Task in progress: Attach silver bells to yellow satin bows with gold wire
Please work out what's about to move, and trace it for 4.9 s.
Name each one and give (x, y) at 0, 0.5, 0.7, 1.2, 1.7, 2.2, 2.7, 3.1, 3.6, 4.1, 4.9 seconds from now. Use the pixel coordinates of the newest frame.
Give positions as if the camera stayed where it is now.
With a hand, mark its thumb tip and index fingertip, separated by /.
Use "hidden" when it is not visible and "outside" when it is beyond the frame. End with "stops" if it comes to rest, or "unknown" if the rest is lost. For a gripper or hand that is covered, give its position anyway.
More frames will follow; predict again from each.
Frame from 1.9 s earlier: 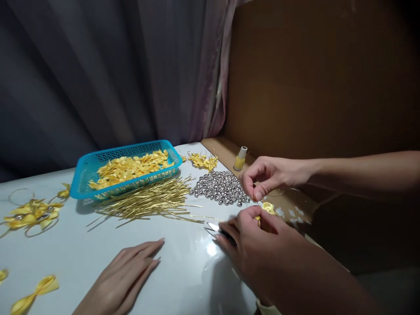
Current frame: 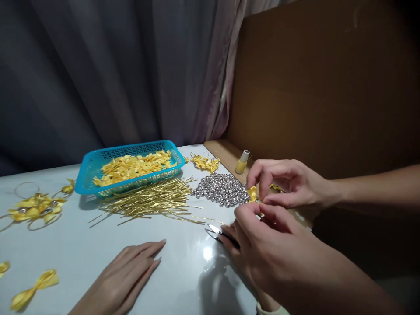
black thread snips: (222, 234) (223, 236) (223, 236) (223, 235) (221, 247) (223, 240) (226, 240) stops
left hand: (153, 273)/(164, 250) (152, 273)/(163, 251) (152, 273)/(164, 253) (152, 273)/(163, 252) (155, 249)/(161, 229) (164, 231)/(169, 205) (164, 229)/(169, 204) (164, 227)/(166, 201) (164, 226)/(162, 199) unknown
right hand: (268, 205)/(268, 202) (265, 201)/(260, 196) (264, 200)/(264, 196) (266, 198)/(263, 193) (272, 207)/(271, 206) (270, 204)/(271, 201) (275, 201)/(277, 199) (271, 202)/(275, 193) (266, 197)/(265, 196) (270, 203)/(263, 197) (268, 198)/(263, 199)

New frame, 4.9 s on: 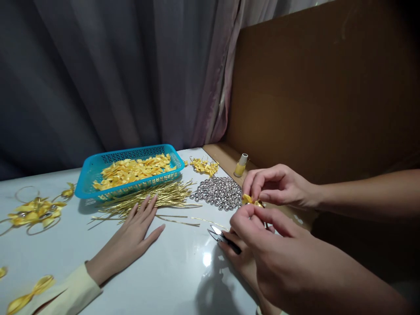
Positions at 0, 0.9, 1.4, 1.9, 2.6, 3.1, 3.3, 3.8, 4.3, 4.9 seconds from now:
black thread snips: (224, 239) (224, 239) (225, 239) (225, 240) (224, 239) (224, 238) (224, 238) (224, 238) (217, 232) (215, 231)
right hand: (263, 201)/(258, 202) (265, 211)/(264, 207) (269, 220)/(265, 214) (262, 207)/(262, 204) (259, 213)/(259, 210) (261, 215)/(250, 211) (260, 215)/(258, 220) (263, 216)/(251, 214) (257, 215)/(256, 216) (255, 215)/(261, 218)

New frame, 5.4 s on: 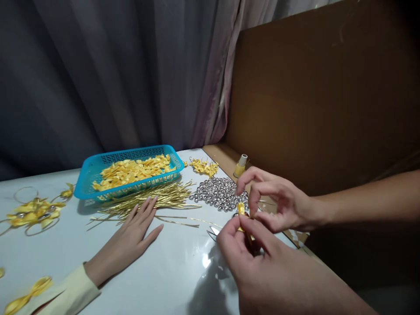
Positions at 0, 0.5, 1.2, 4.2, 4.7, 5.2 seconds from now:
black thread snips: (214, 234) (215, 231) (216, 235) hidden hidden (205, 250)
right hand: (256, 218)/(261, 217) (267, 215)/(253, 203) (256, 216)/(258, 219) unknown

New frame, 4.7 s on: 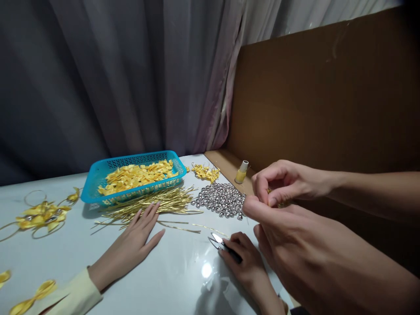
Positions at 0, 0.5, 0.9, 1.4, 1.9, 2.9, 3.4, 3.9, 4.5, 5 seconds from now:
black thread snips: hidden (217, 241) (217, 241) (221, 239) (223, 235) (225, 238) (225, 236) (226, 232) (252, 231) hidden

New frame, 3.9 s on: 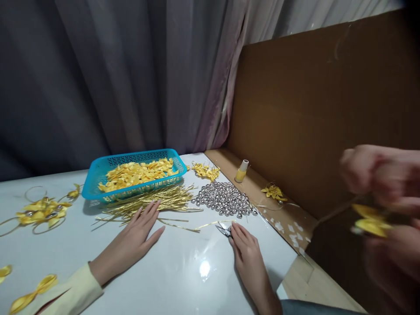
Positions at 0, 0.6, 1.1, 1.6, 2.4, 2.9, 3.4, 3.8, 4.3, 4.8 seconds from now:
black thread snips: (225, 231) (248, 230) hidden hidden (253, 225) stops
right hand: (233, 241)/(224, 227) (268, 244)/(251, 230) unknown

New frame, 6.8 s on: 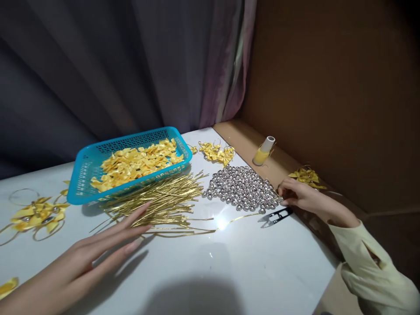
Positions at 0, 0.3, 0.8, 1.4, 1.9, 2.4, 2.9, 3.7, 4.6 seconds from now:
thin gold cord: (282, 194) (287, 194) (280, 193) (289, 188) (306, 173) (354, 155) hidden outside (63, 231)
left hand: (130, 248)/(152, 226) (130, 251)/(151, 227) (129, 253)/(147, 234) (126, 259)/(145, 241) (156, 256)/(177, 237) (193, 212)/(223, 203) unknown
right hand: (281, 200)/(283, 198) (285, 197)/(292, 196) (282, 199)/(280, 199) (290, 188)/(296, 190) (319, 163)/(323, 164) unknown

